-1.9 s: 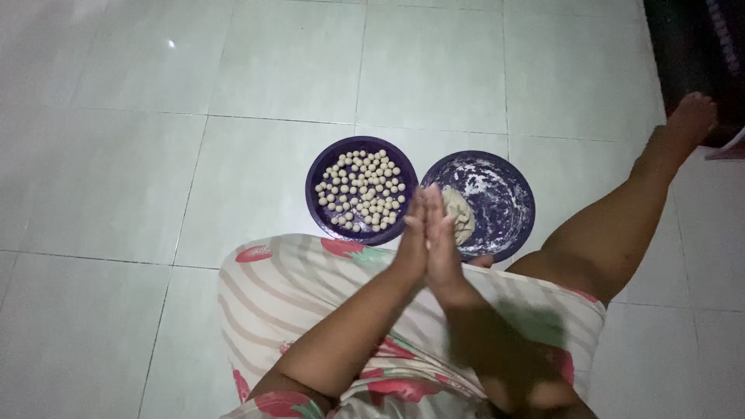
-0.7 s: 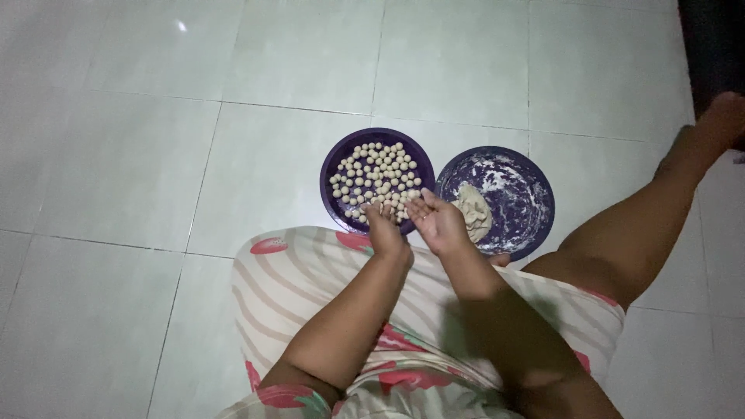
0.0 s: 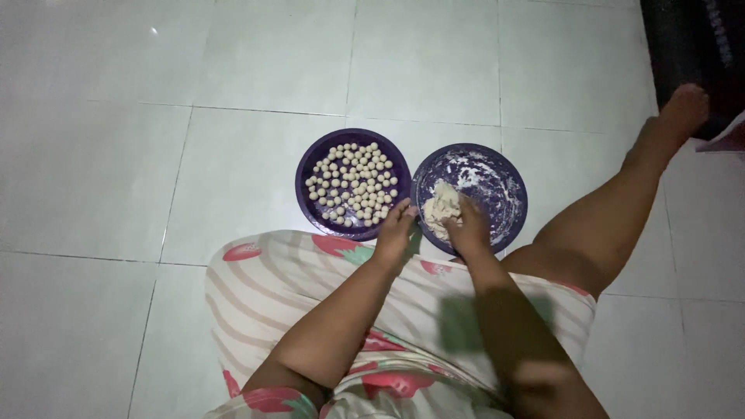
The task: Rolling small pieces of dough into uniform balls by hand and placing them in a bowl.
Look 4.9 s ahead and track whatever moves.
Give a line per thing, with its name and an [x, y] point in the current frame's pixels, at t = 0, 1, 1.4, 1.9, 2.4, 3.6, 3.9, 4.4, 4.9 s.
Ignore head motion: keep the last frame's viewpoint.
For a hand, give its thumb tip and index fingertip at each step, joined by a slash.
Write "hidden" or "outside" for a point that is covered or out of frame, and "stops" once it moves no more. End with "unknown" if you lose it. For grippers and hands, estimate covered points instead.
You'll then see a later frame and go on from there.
small cream dough ball: hidden hidden [461, 207] [458, 202] [419, 210] [428, 215] [421, 219] [418, 210] [415, 210]
left hand: [412, 210]/[406, 201] [419, 216]/[414, 206] [416, 220]/[413, 208] [419, 218]/[416, 207] [412, 211]/[417, 210] [418, 213]/[428, 222] [423, 216]/[428, 219] [430, 215]/[432, 209] [416, 210]/[429, 212]
right hand: [445, 223]/[457, 197] [466, 209]/[464, 202] [459, 207]/[462, 204] [467, 207]/[464, 203] [423, 224]/[430, 209] [428, 221]/[431, 212] [418, 226]/[425, 220] [428, 223]/[431, 205] [417, 231]/[422, 202]

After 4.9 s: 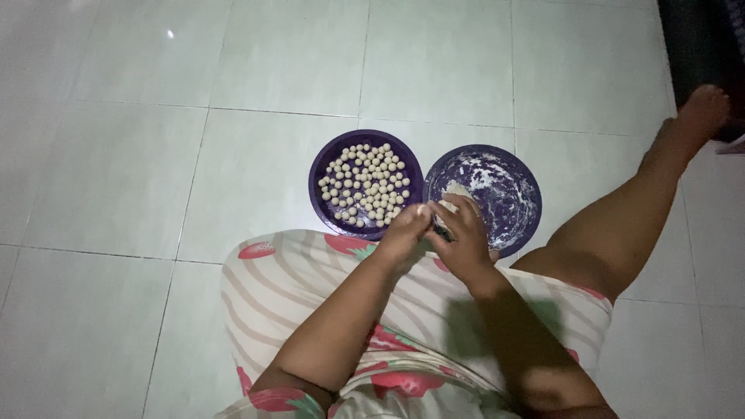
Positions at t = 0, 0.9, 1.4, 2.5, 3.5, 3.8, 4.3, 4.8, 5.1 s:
small cream dough ball: [423, 211] [431, 216] [433, 217] hidden [437, 242] hidden hidden hidden hidden
left hand: [423, 211]/[437, 213] [425, 212]/[435, 214] [419, 211]/[433, 214] [421, 207]/[428, 169] [404, 212]/[425, 171] [402, 212]/[418, 165] [429, 226]/[425, 183] [442, 224]/[446, 176] [408, 217]/[420, 181]
right hand: [424, 231]/[430, 203] [419, 236]/[435, 203] [430, 224]/[433, 211] [453, 204]/[437, 166] [465, 210]/[455, 174] [452, 222]/[447, 186] [455, 212]/[453, 180] [465, 211]/[463, 179] [454, 222]/[456, 190]

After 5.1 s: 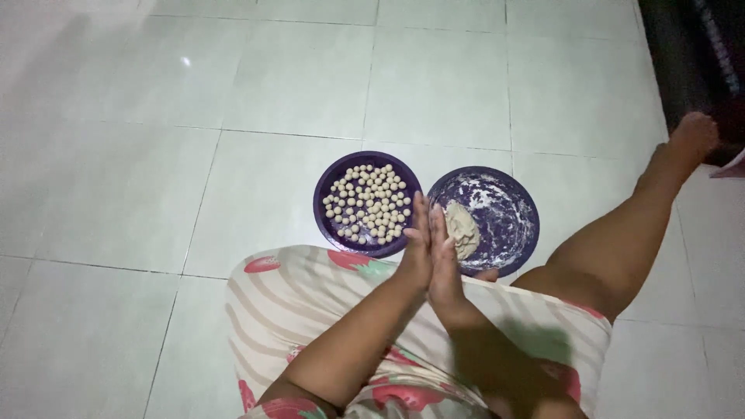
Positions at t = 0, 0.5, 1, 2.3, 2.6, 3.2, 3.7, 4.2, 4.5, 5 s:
left hand: [410, 227]/[422, 194] [414, 231]/[420, 194] [414, 230]/[420, 194] [404, 228]/[416, 196] [403, 236]/[431, 196] [385, 221]/[396, 203] [418, 225]/[393, 217] [444, 249]/[441, 221] [443, 250]/[441, 225] [441, 249]/[439, 228]
right hand: [455, 234]/[457, 203] [472, 224]/[467, 197] [458, 233]/[450, 207] [463, 230]/[453, 210] [465, 224]/[445, 216] [453, 215]/[421, 219] [447, 210]/[444, 201] [455, 242]/[463, 222] [460, 231]/[463, 225] [453, 234]/[455, 218]

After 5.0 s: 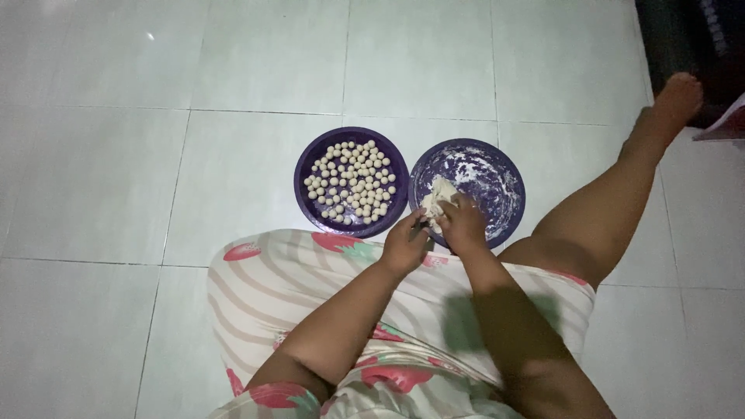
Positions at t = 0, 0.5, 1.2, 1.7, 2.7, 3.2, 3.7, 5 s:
small cream dough ball: [439, 209] [432, 211] [429, 213] [420, 205] [431, 214] [424, 218] stops
left hand: [428, 233]/[425, 213] [429, 225]/[430, 206] [433, 223]/[436, 206] [415, 206]/[429, 206] [423, 208]/[434, 219] [422, 209]/[435, 217] [426, 215]/[436, 220] [418, 214]/[432, 198]
right hand: [440, 218]/[441, 201] [439, 220]/[435, 208] [435, 220]/[443, 219] [422, 229]/[433, 198] [430, 220]/[435, 214] [423, 233]/[427, 202] [419, 239]/[425, 205] [420, 230]/[426, 209]

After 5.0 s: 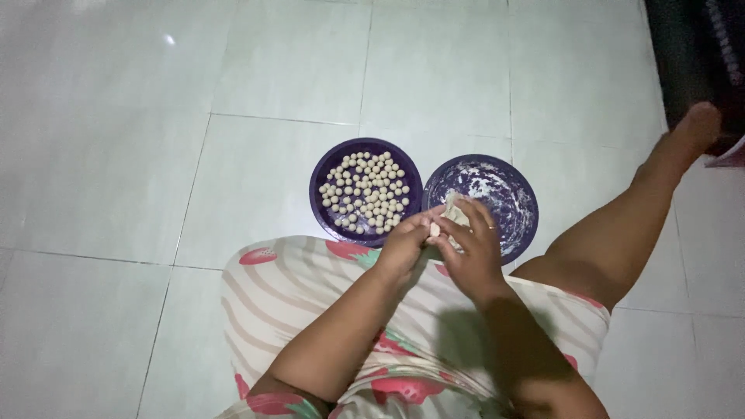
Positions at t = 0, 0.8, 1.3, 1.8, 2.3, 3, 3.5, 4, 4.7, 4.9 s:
small cream dough ball: [434, 229] [448, 221] [436, 234] [440, 222] [435, 230] [418, 240] hidden hidden hidden hidden
left hand: [428, 222]/[442, 207] [446, 233]/[447, 213] [426, 222]/[434, 228] [441, 230]/[445, 223] [430, 221]/[444, 225] [375, 203]/[434, 188] [394, 208]/[432, 182] [405, 213]/[422, 175] [448, 238]/[446, 181] [432, 245]/[443, 181]
right hand: [429, 239]/[436, 218] [453, 226]/[445, 224] [443, 233]/[434, 234] [444, 233]/[440, 238] [434, 240]/[433, 237] [414, 242]/[438, 234] [459, 203]/[450, 178] [471, 227]/[457, 188] [493, 224]/[468, 184] [484, 227]/[461, 186]

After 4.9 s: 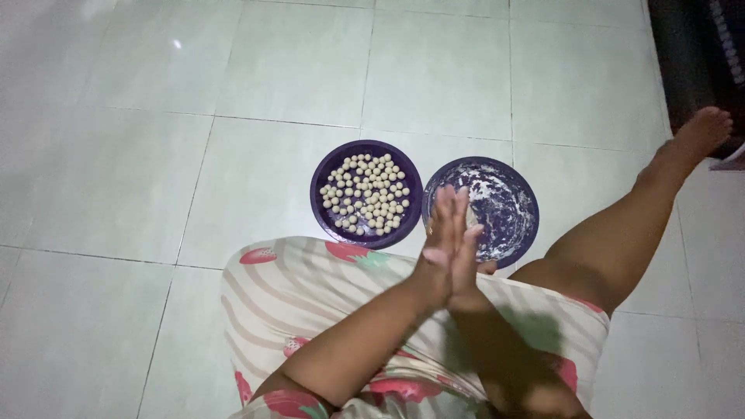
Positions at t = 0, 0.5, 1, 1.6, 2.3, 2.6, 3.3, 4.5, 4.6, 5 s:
left hand: [438, 247]/[449, 183] [457, 244]/[453, 189] [438, 237]/[441, 180] [453, 233]/[448, 189] [435, 248]/[446, 192] [442, 250]/[455, 192] [410, 229]/[417, 181] [435, 255]/[452, 192] [433, 257]/[450, 194] [411, 244]/[430, 193]
right hand: [489, 229]/[466, 188] [486, 233]/[465, 193] [480, 232]/[462, 193] [482, 224]/[466, 187] [480, 224]/[466, 188] [490, 223]/[477, 187] [453, 236]/[439, 202] [466, 227]/[463, 193] [453, 239]/[445, 199] [490, 255]/[471, 208]

